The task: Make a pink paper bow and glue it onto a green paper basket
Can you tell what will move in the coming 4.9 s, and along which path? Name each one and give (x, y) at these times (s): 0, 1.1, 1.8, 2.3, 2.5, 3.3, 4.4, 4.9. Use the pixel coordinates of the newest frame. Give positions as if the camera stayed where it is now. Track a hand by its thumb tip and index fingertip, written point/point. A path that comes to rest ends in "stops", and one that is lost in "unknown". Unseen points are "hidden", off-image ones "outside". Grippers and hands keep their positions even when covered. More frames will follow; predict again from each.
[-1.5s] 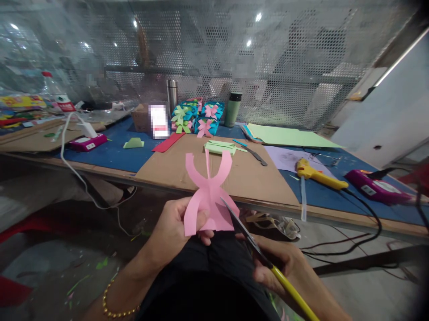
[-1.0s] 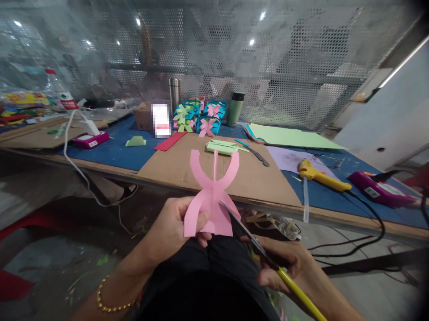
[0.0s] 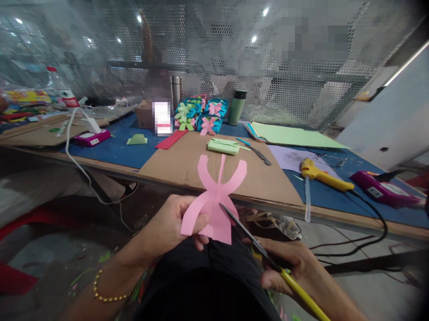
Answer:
pink paper bow cutout: (217, 196) (220, 206) (220, 205) (221, 206) (221, 206) (241, 209) (224, 193) (216, 177)
scissors with yellow and red handles: (269, 259) (273, 266) (274, 267) (275, 269) (276, 270) (282, 240) (277, 235) (248, 259)
left hand: (216, 222)/(206, 229) (224, 230)/(211, 239) (225, 226)/(209, 236) (223, 228)/(211, 238) (224, 229)/(212, 239) (249, 240)/(238, 243) (225, 209)/(219, 218) (214, 191)/(211, 200)
right hand: (258, 284)/(249, 267) (271, 297)/(254, 279) (269, 297)/(242, 263) (269, 300)/(247, 272) (269, 300)/(243, 266) (247, 229)/(253, 211) (249, 224)/(251, 207) (235, 276)/(226, 245)

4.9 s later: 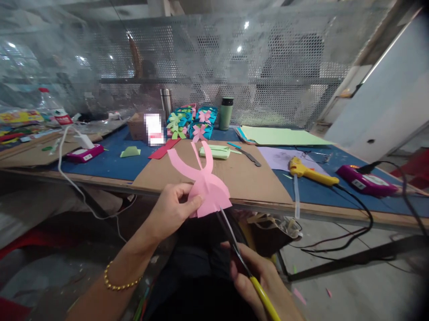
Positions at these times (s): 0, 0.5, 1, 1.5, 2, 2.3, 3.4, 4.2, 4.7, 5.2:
pink paper bow cutout: (205, 183) (210, 187) (209, 187) (210, 189) (211, 190) (207, 186) (210, 190) (208, 189) (208, 189) (209, 194)
scissors with yellow and red handles: (242, 261) (243, 260) (244, 261) (246, 266) (247, 267) (247, 268) (240, 263) (240, 263) (241, 265) (268, 251)
left hand: (204, 196)/(202, 206) (207, 203)/(202, 216) (208, 204)/(205, 216) (211, 206)/(210, 215) (211, 206)/(209, 216) (209, 202)/(206, 212) (210, 205)/(208, 214) (212, 204)/(212, 211) (213, 204)/(217, 205) (215, 211)/(219, 209)
right hand: (229, 279)/(221, 249) (225, 265)/(219, 245) (226, 269)/(220, 249) (231, 275)/(220, 253) (231, 280)/(222, 256) (236, 279)/(220, 251) (225, 265)/(215, 243) (224, 268)/(214, 252) (224, 268)/(215, 256) (245, 248)/(245, 229)

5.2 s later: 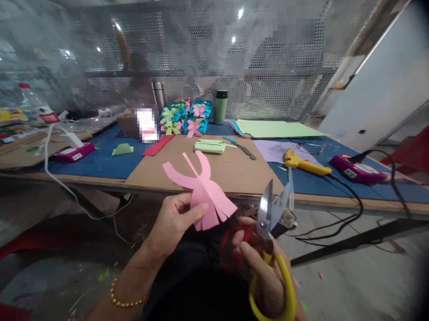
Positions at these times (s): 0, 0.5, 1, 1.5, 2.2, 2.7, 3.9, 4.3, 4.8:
pink paper bow cutout: (204, 189) (218, 207) (216, 206) (196, 191) (203, 197) (202, 197) (204, 200) (203, 200) (199, 194)
scissors with yellow and red handles: (264, 243) (264, 238) (265, 236) (260, 282) (253, 275) (254, 275) (253, 273) (253, 273) (261, 275)
left hand: (210, 206)/(214, 203) (227, 224)/(229, 234) (227, 223)/(230, 226) (200, 206)/(200, 211) (205, 216)/(203, 222) (204, 216)/(203, 222) (206, 220)/(208, 223) (207, 221)/(210, 221) (203, 213)/(202, 219)
right hand: (241, 241)/(241, 222) (231, 229)/(239, 211) (236, 229)/(241, 210) (257, 301)/(240, 268) (247, 294)/(247, 295) (245, 293)/(247, 293) (245, 297)/(233, 279) (247, 301)/(226, 266) (247, 289)/(239, 268)

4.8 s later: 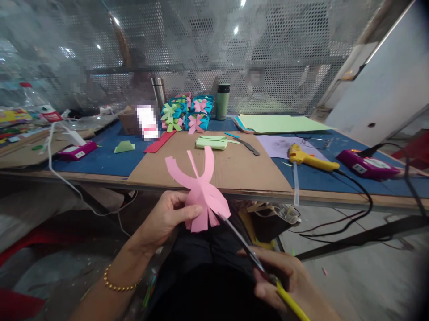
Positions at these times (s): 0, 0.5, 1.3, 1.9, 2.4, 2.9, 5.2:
pink paper bow cutout: (201, 191) (214, 205) (210, 209) (205, 218) (200, 239) (201, 241) (191, 182)
scissors with yellow and red handles: (264, 272) (262, 235) (260, 234) (303, 260) (258, 262) (258, 263) (259, 149)
left hand: (205, 210)/(204, 216) (222, 224)/(227, 225) (221, 211)/(223, 219) (210, 227)/(199, 235) (201, 253)/(184, 252) (202, 254)/(184, 253) (189, 188)/(192, 191)
right hand: (250, 285)/(242, 265) (234, 227)/(242, 199) (229, 228)/(233, 212) (287, 261)/(285, 241) (244, 273)/(248, 277) (243, 275)/(245, 276) (260, 148)/(263, 142)

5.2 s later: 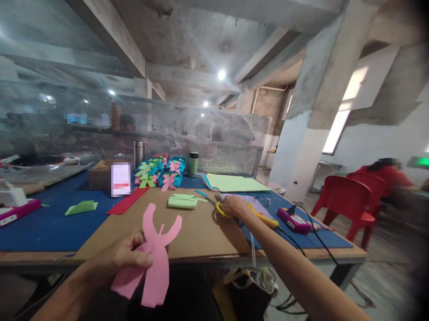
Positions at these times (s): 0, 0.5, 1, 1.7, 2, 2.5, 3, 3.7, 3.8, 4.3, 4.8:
pink paper bow cutout: (156, 251) (160, 247) (168, 259) (171, 263) (162, 241) (153, 219) (143, 209) (141, 214) (140, 214) (138, 214) (134, 216)
yellow hot glue gun: (261, 218) (261, 218) (261, 218) (261, 218) (259, 216) (255, 214) (256, 209) stops
left hand: (154, 260)/(156, 264) (158, 257)/(160, 257) (171, 268)/(162, 271) (179, 252)/(175, 263) (168, 233)/(165, 239) (158, 216)/(154, 219) (148, 208)/(140, 211) (141, 210)/(139, 204) (137, 213)/(137, 203) (133, 209)/(133, 195) (175, 207)/(178, 186)
right hand: (221, 206)/(223, 201) (211, 201)/(212, 197) (169, 247)/(174, 244) (181, 240)/(183, 240) (237, 207)/(237, 206) (260, 220)/(262, 216) (258, 207)/(260, 204) (194, 202)/(195, 197) (194, 202)/(195, 197) (192, 198)/(193, 193) (187, 201)/(186, 194)

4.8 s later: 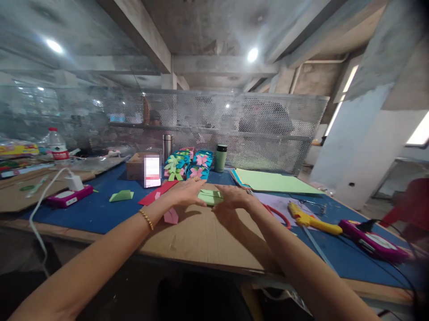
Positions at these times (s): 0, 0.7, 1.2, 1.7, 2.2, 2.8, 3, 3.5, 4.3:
green paper basket: (210, 197) (215, 197) (219, 188) (219, 191) (213, 191) (214, 197) (217, 189) stops
left hand: (204, 205)/(207, 182) (204, 202)/(214, 191) (209, 190)/(222, 177) (215, 181)/(208, 173) (211, 184)/(216, 179) (211, 189)/(213, 177) (211, 185)/(210, 175) (211, 179)/(216, 179) (207, 180)/(211, 182)
right hand: (216, 199)/(215, 192) (227, 184)/(228, 179) (222, 181)/(223, 176) (223, 178)/(223, 172) (222, 178)/(221, 171) (219, 185)/(215, 186) (225, 178)/(224, 182) (225, 177)/(225, 182) (221, 184)/(218, 180)

